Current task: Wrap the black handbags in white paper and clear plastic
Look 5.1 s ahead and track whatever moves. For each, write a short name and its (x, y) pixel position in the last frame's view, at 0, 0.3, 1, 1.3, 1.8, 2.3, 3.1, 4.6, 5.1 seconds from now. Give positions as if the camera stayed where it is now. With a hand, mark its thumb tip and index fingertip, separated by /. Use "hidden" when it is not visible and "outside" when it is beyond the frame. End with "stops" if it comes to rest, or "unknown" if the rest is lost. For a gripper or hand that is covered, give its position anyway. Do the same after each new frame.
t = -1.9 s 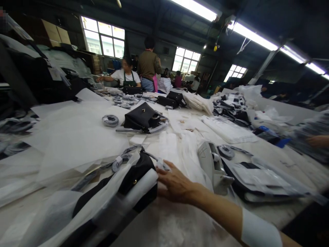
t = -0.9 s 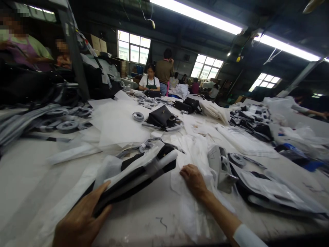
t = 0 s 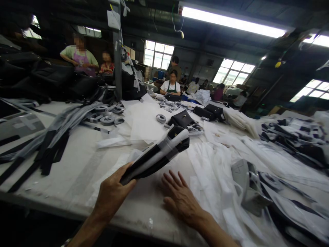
black handbag wrapped in white paper: (157, 154) (152, 152) (174, 183) (171, 181) (174, 180) (174, 178) (180, 175) (188, 181) (185, 178)
strip of clear tape: hidden hidden hidden hidden hidden hidden (171, 177) (172, 183) (170, 184)
left hand: (133, 177)/(132, 163) (132, 175)/(129, 162) (154, 201)/(164, 191) (158, 194)/(163, 189) (163, 192)/(170, 185) (162, 194)/(171, 185) (160, 191)/(168, 181) (164, 186)/(172, 178) (162, 190)/(170, 184)
right hand: (166, 195)/(164, 175) (161, 190)/(166, 172) unknown

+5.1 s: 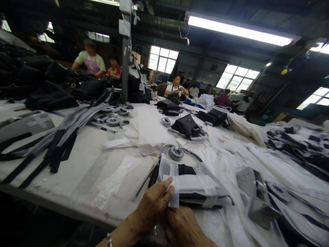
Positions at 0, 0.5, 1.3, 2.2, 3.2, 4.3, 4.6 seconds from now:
strip of clear tape: (174, 189) (175, 189) (175, 192) (173, 218) (175, 188) (175, 182) hidden
left hand: (167, 195)/(174, 189) (169, 197)/(173, 193) (174, 202)/(173, 201) (174, 203)/(175, 206) (169, 189)/(171, 195) (172, 202)/(178, 193) (170, 201)/(179, 192)
right hand: (173, 233)/(166, 228) (179, 198)/(173, 192) (177, 197)/(177, 201) (181, 241)/outside (175, 185)/(177, 190) (176, 185)/(177, 187) (194, 181)/(193, 182)

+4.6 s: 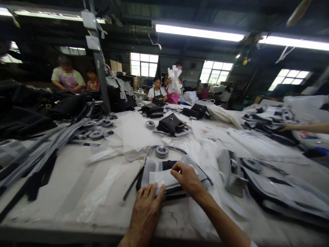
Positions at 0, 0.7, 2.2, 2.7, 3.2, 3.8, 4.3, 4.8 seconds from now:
black handbag wrapped in white paper: (170, 177) (166, 176) (174, 179) (178, 181) (172, 184) (174, 179) (170, 180) (164, 178)
grey tape dispenser: (231, 173) (226, 168) hidden hidden (220, 171) stops
left hand: (154, 197)/(162, 187) (145, 195)/(162, 186) (156, 198)/(162, 187) (158, 199)/(163, 187) (158, 195)/(161, 183) (154, 200)/(163, 186) (147, 201)/(163, 186) (144, 166)/(139, 161)
right hand: (173, 173)/(172, 174) (230, 174)/(235, 167) unknown

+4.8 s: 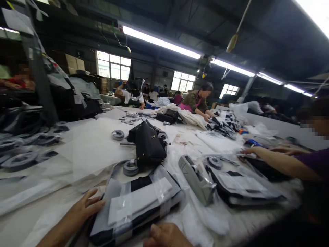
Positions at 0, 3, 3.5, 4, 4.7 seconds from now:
black handbag wrapped in white paper: (136, 202) (216, 170) stops
black handbag with gold clasp: (149, 144) (151, 152) (125, 196) (129, 213) (125, 225)
left hand: (106, 197)/(101, 189) (137, 141)/(138, 143) (98, 207)/(108, 198) outside outside/(86, 245)

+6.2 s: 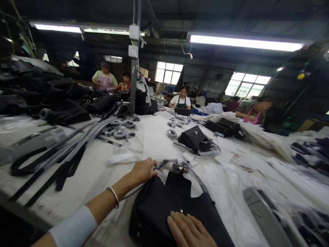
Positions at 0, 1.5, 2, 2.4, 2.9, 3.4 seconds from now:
black handbag with gold clasp: (177, 209) (177, 205) (184, 214) (176, 216) (176, 212) (186, 217)
left hand: (157, 172)/(158, 168) (174, 180)/(178, 178) (170, 190)/(178, 173) (149, 239)/(182, 223) (151, 221)/(171, 212) (165, 236)/(189, 229)
right hand: (180, 233)/(169, 220) (183, 163)/(183, 165) (207, 174)/(204, 168) outside outside outside/(217, 234)

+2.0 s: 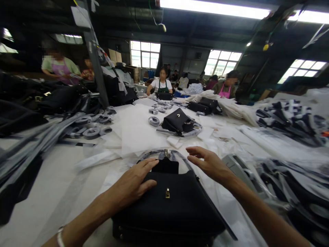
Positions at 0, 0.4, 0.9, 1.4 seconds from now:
black handbag with gold clasp: (169, 202) (162, 204) (162, 200) (171, 204)
left hand: (152, 182)/(160, 163) (136, 237)/(169, 210) (136, 218)/(156, 203) (150, 230)/(175, 214)
right hand: (188, 158)/(186, 151) (239, 230)/(230, 222) (213, 226)/(216, 225) (208, 243)/(200, 213)

